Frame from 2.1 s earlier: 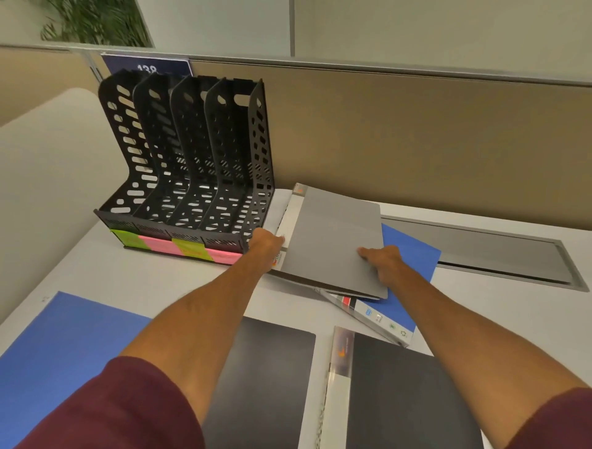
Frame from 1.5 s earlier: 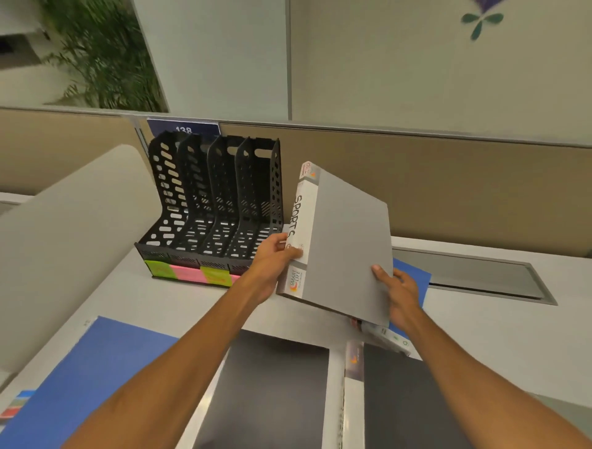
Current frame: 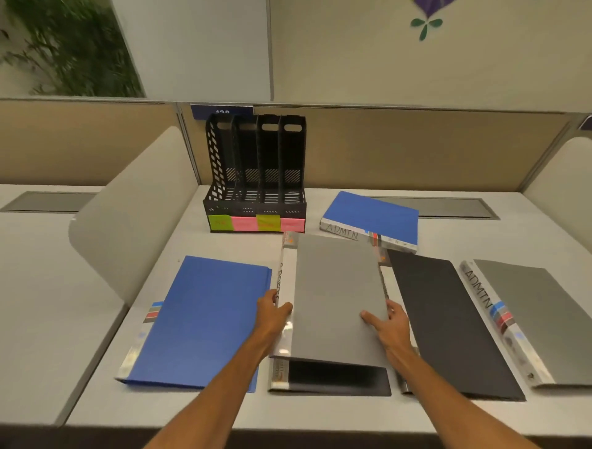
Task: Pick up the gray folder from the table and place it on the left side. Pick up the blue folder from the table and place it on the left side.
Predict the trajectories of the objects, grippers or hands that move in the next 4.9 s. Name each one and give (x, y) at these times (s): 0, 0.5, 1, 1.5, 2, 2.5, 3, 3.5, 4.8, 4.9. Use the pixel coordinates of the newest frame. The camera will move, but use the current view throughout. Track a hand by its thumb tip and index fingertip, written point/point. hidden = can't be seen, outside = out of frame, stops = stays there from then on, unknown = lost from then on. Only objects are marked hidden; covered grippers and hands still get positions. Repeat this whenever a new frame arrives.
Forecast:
gray SPORTS folder: (331, 296) (329, 323) (327, 328) stops
blue ADMIN binder: (372, 220) (372, 220) (372, 220) (372, 220) (372, 220) (370, 224) (369, 221) (375, 216) (433, 235) (442, 235)
left hand: (290, 308)/(287, 295) (292, 331)/(280, 319) (290, 327)/(274, 313) (333, 253)/(311, 241) (358, 220)/(340, 227) (363, 221)/(356, 228) (362, 217)/(349, 222) (362, 200)/(350, 204) (456, 207)/(431, 190) (475, 207)/(446, 188)
right hand: (361, 313)/(380, 303) (351, 341)/(377, 324) (341, 320)/(363, 307) (376, 249)/(392, 239) (400, 218)/(411, 211) (391, 212)/(403, 205) (391, 215)/(408, 210) (400, 207)/(412, 214) (467, 258)/(465, 252) (471, 261)/(467, 256)

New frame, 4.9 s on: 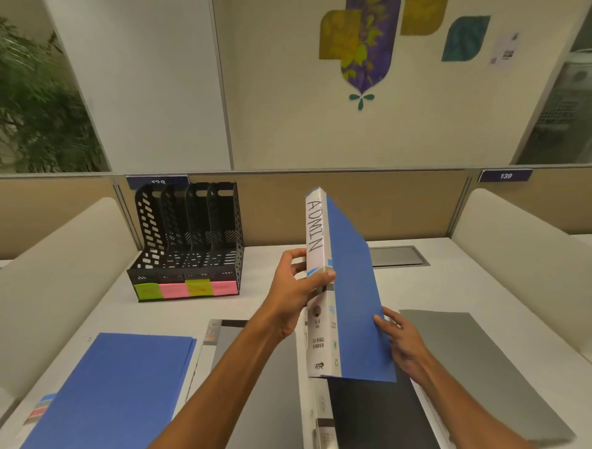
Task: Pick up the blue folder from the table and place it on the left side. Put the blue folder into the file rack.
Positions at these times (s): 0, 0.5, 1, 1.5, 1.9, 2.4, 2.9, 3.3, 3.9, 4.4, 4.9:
blue ADMIN binder: (348, 292) (392, 291) (427, 311) (460, 367) (448, 372) (447, 369) (447, 333) stops
left hand: (333, 272)/(314, 254) (418, 283)/(390, 253) (468, 289)/(434, 277) (457, 344)/(444, 337) (438, 355)/(426, 347) (434, 358)/(416, 349) (372, 376)/(346, 354) outside/(244, 426) outside (119, 414)/(108, 387) (119, 383)/(114, 358)
right hand: (372, 317)/(374, 310) (414, 322)/(406, 314) (474, 333)/(466, 323) (525, 379)/(526, 369) (515, 384)/(518, 370) (503, 376)/(514, 364) (415, 357)/(421, 335) (295, 443)/(307, 401) outside/(172, 433) (134, 402)/(160, 375) (137, 381)/(168, 354)

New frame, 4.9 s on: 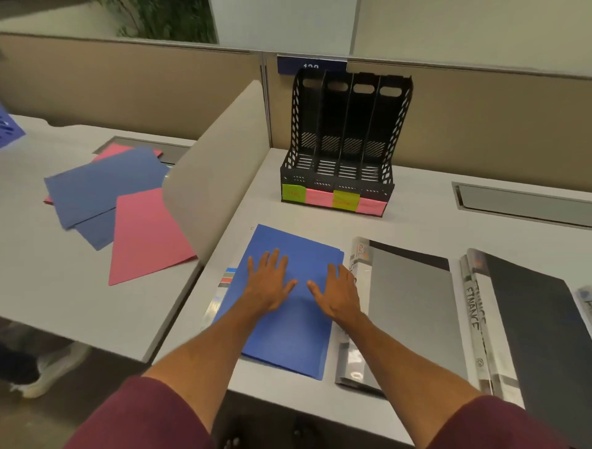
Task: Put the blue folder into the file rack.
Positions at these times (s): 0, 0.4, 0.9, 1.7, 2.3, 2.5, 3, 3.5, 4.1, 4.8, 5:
blue HR binder: (282, 298) (282, 298) (281, 300) (288, 255) (317, 146) (316, 129) (325, 115) (328, 109) (320, 97) stops
left hand: (294, 277)/(284, 252) (266, 274)/(254, 248) (249, 276)/(233, 269) (251, 222)/(253, 222) (315, 144)/(303, 115) (320, 113)/(304, 102) (336, 106)/(314, 81) (302, 107)/(309, 108) (288, 150)/(281, 143) (292, 164)/(290, 152) (292, 164)/(292, 151)
right hand: (310, 281)/(331, 262) (303, 298)/(332, 280) (290, 309)/(330, 301) (293, 250)/(326, 256) (316, 132)/(330, 112) (318, 118)/(327, 95) (303, 152)/(331, 82) (308, 144)/(346, 91) (302, 135)/(333, 93) (298, 136)/(326, 103) (296, 133)/(323, 101)

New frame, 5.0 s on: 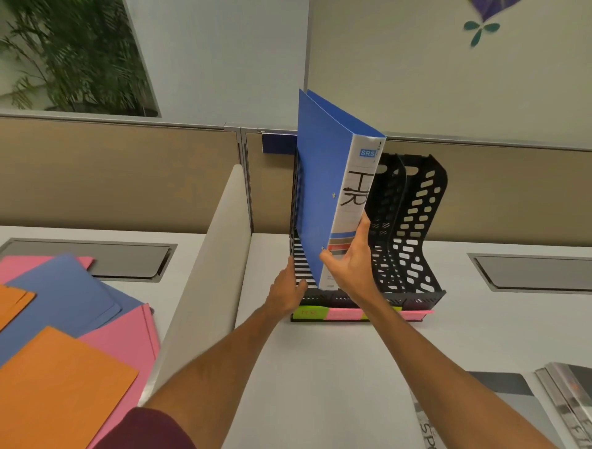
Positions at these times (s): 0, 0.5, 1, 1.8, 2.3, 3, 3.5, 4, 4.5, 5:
blue HR binder: (335, 193) (329, 192) (330, 191) (337, 195) (333, 193) (332, 191) (332, 187) (321, 218) (320, 225) (319, 228)
left hand: (308, 279)/(300, 256) (309, 278)/(299, 256) (306, 276)/(299, 257) (304, 278)/(299, 256) (303, 278)/(291, 257) (304, 279)/(290, 257) (305, 279)/(291, 256) (305, 275)/(291, 254) (308, 282)/(292, 266) (335, 351)/(312, 313)
right hand: (320, 248)/(355, 204) (310, 247)/(344, 207) (319, 247)/(350, 212) (319, 256)/(346, 230) (315, 236)/(352, 210) (316, 226)/(349, 197) (317, 221)/(351, 190) (306, 262)/(336, 231) (317, 275)/(338, 258) (368, 356)/(390, 323)

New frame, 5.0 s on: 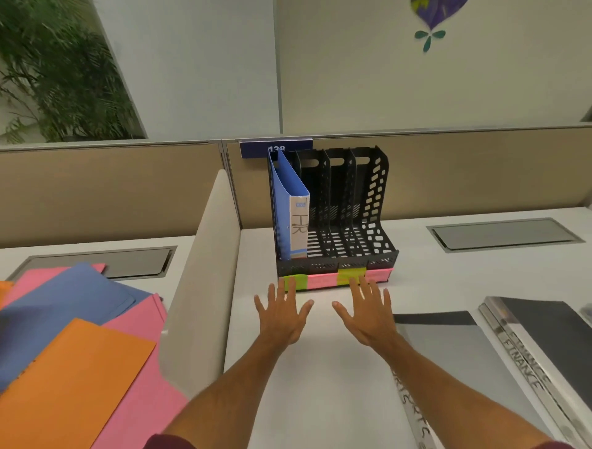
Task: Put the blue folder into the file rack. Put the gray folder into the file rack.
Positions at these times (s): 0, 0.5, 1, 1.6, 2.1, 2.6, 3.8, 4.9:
gray SPORTS folder: (462, 370) (462, 370) (462, 370) (453, 402) (427, 346) (405, 231) (324, 184) (365, 112)
left hand: (310, 299)/(290, 276) (390, 364)/(363, 329) (448, 405)/(403, 374) (448, 423)/(405, 397) (433, 363)/(406, 332) (463, 257)/(429, 220) (316, 192)/(301, 169) (311, 191)/(302, 170)
right hand: (336, 300)/(353, 277) (403, 366)/(415, 335) (474, 405)/(483, 374) (478, 421)/(486, 388) (459, 368)/(465, 339) (442, 310)/(429, 248) (337, 224)/(347, 189) (362, 189)/(383, 152)

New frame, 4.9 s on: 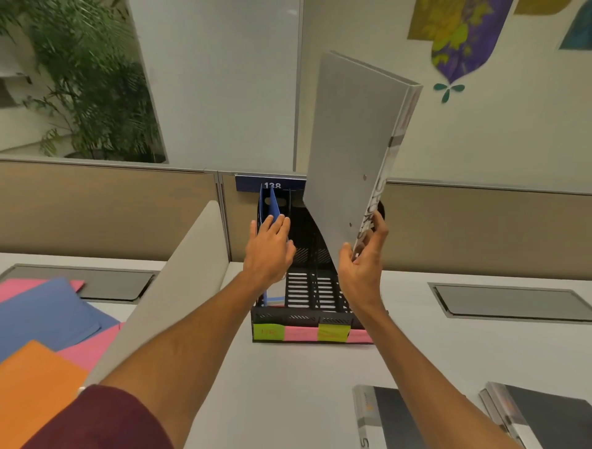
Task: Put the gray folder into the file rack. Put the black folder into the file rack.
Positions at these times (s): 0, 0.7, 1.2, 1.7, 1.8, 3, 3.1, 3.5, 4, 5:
gray SPORTS folder: (356, 162) (319, 204) (308, 245) (306, 253) stops
black SPORTS folder: (393, 426) (393, 426) (393, 426) (393, 426) (393, 426) (393, 426) (393, 426) outside (379, 424) (351, 231)
left hand: (292, 238)/(287, 214) (290, 238)/(285, 215) (289, 238)/(286, 215) (292, 240)/(285, 211) (294, 243)/(274, 209) outside outside outside outside (528, 354)/(478, 307)
right hand: (344, 244)/(367, 209) (314, 266)/(331, 234) (299, 284)/(315, 264) (307, 292)/(325, 271) (314, 303)/(332, 280) outside outside outside outside (417, 375)/(422, 325)

